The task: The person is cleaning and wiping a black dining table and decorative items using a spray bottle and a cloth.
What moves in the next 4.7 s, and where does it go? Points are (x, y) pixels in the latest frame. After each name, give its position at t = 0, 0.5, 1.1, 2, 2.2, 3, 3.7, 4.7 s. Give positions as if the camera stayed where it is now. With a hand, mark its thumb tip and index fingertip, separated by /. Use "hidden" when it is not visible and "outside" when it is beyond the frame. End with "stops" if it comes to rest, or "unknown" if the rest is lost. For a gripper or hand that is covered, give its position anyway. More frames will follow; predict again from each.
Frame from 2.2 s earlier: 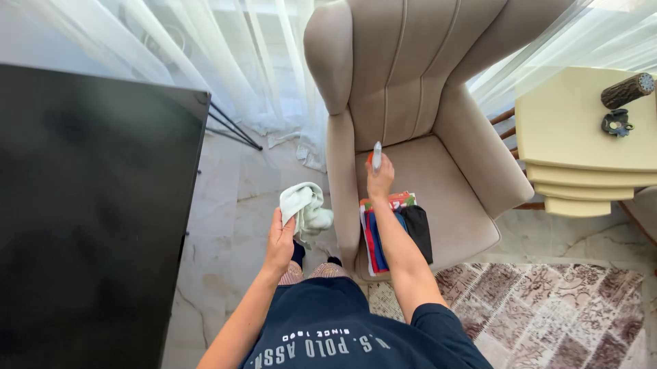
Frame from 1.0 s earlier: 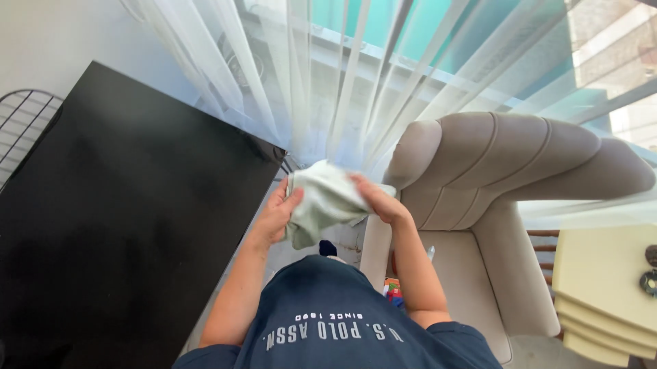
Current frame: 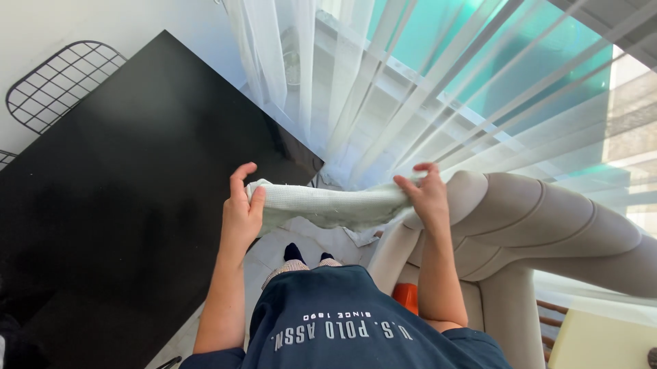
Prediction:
pale green cloth: (331, 205) (220, 146) (252, 178) (266, 157) (212, 186) (232, 174) (180, 145) (148, 62)
left hand: (261, 187)/(252, 167) (168, 188)/(148, 180) (215, 211)/(197, 194) (182, 232)/(174, 225) (186, 226)/(177, 220) (178, 175)/(165, 172) (109, 138)/(92, 134) (89, 119)/(77, 116)
right hand: (398, 179)/(416, 169) (327, 123)/(321, 112) (267, 160)/(290, 134) (257, 142)/(270, 122) (196, 196)/(190, 174) (221, 176)/(198, 173) (168, 141)/(147, 132) (137, 52)/(118, 44)

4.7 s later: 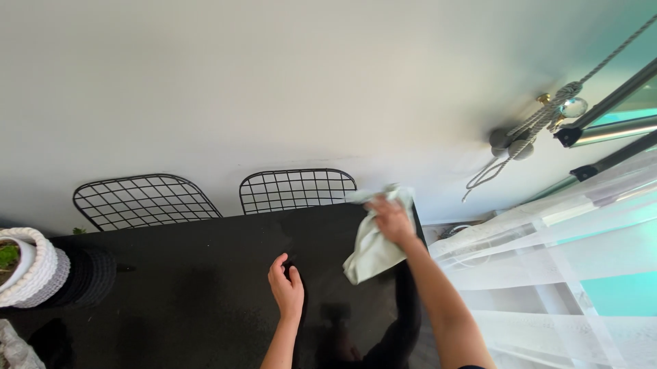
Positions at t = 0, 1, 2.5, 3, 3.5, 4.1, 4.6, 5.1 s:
pale green cloth: (380, 234) (366, 234) (148, 317) (390, 312) (316, 339) outside outside outside
left hand: (293, 266)/(286, 255) (240, 293)/(236, 283) (116, 337)/(95, 331) (226, 359)/(215, 346) outside outside outside outside
right hand: (377, 218)/(367, 202) (371, 225)/(374, 209) (136, 334)/(126, 323) (379, 295)/(394, 288) (309, 353)/(301, 338) outside outside outside

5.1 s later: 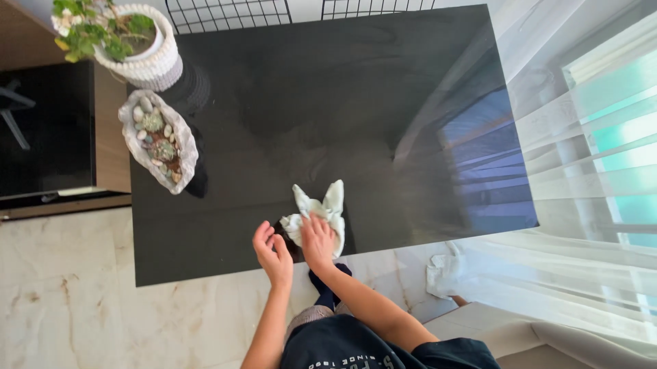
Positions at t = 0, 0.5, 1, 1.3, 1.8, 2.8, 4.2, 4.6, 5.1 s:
pale green cloth: (317, 218) (353, 206) (287, 233) (322, 190) (287, 221) (182, 234) (318, 77) (307, 114) (233, 57)
left hand: (277, 236)/(266, 224) (279, 246)/(267, 236) (246, 241)/(235, 230) (198, 234)/(187, 223) (141, 244)/(127, 233) (121, 268)/(105, 260) (233, 139)/(230, 133) (232, 99)/(220, 89) (216, 110)/(207, 104)
right hand: (302, 229)/(304, 217) (362, 193)/(384, 175) (282, 242)/(273, 221) (320, 174)/(335, 168) (291, 213)/(299, 195) (178, 232)/(177, 208) (308, 67)/(323, 52) (311, 104)/(302, 89) (218, 41)/(224, 21)

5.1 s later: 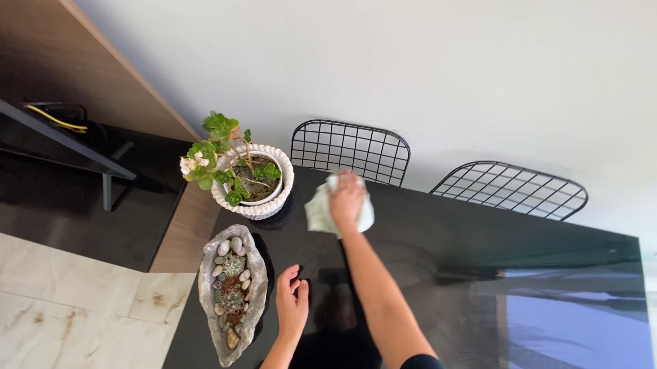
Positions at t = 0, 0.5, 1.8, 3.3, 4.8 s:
pale green cloth: (338, 207) (335, 263) (263, 322) outside outside
stone planter with cacti and pebbles: (232, 291) (232, 291) (188, 331) (445, 342) (442, 349)
left hand: (304, 280)/(297, 268) (267, 333)/(272, 320) outside/(166, 358) outside/(410, 359) (406, 354)/(386, 335)
right hand: (328, 188)/(342, 171) (329, 256)/(315, 230) (247, 320)/(253, 304) outside outside

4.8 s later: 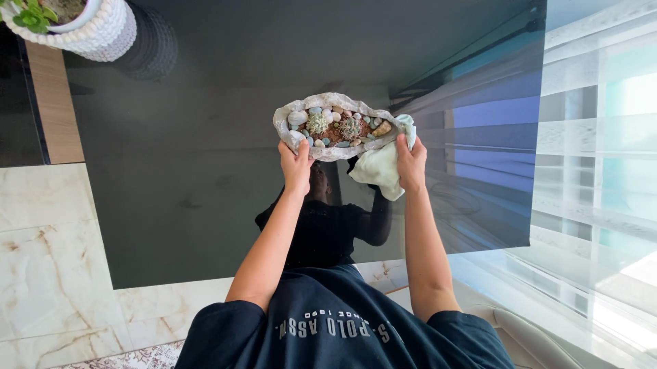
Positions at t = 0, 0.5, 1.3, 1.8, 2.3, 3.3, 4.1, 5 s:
pale green cloth: (384, 164) (364, 188) (341, 175) (323, 167) (276, 156) (232, 150) (267, 253) outside
stone planter with cacti and pebbles: (337, 126) (333, 127) (333, 128) (327, 127) (321, 126) (325, 121) (317, 264) outside
left hand: (305, 141)/(290, 134) (301, 146)/(274, 127) (288, 137)/(270, 113) (285, 137)/(268, 113) (270, 121)/(270, 104) (224, 131)/(224, 114) (276, 241)/(297, 218) outside/(415, 364)
right hand: (401, 134)/(397, 130) (344, 178)/(362, 164) (338, 174)/(351, 149) (316, 162)/(344, 150) (266, 142)/(299, 143) (308, 135)/(331, 145) (321, 296)/(346, 269) outside

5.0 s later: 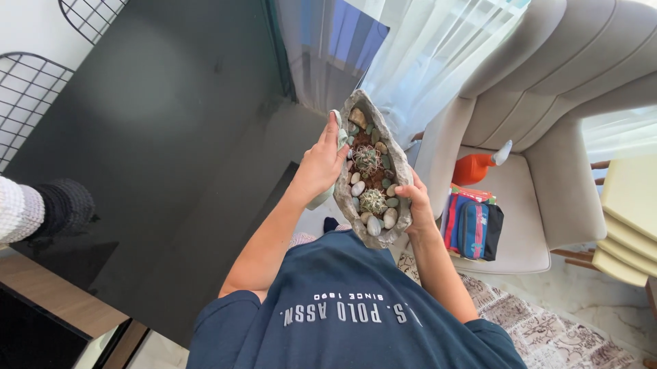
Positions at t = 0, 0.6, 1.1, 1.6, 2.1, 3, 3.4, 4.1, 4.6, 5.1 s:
pale green cloth: (331, 159) (358, 180) (349, 192) (356, 202) (352, 205) (212, 201) (210, 189) (234, 127) (136, 139) (175, 143)
stone planter with cacti and pebbles: (371, 172) (391, 139) (398, 123) (397, 129) (381, 138) (245, 134) (216, 122) (194, 45) (166, 76) (156, 78)
left hand: (348, 146)/(331, 111) (375, 207)/(369, 172) (366, 208)/(367, 189) (386, 209)/(397, 195) (363, 224)/(373, 220) (194, 199)/(164, 196) (226, 178)/(194, 183) (235, 104)/(232, 90) (123, 138)/(101, 135) (148, 115)/(138, 119)
right hand: (399, 189)/(390, 159) (419, 163)/(409, 148) (420, 151)/(409, 152) (418, 156)/(418, 140) (408, 162)/(397, 157) (268, 146)/(262, 126) (233, 131)/(232, 110) (210, 48)/(209, 33) (180, 77)/(186, 67) (172, 89)/(187, 83)

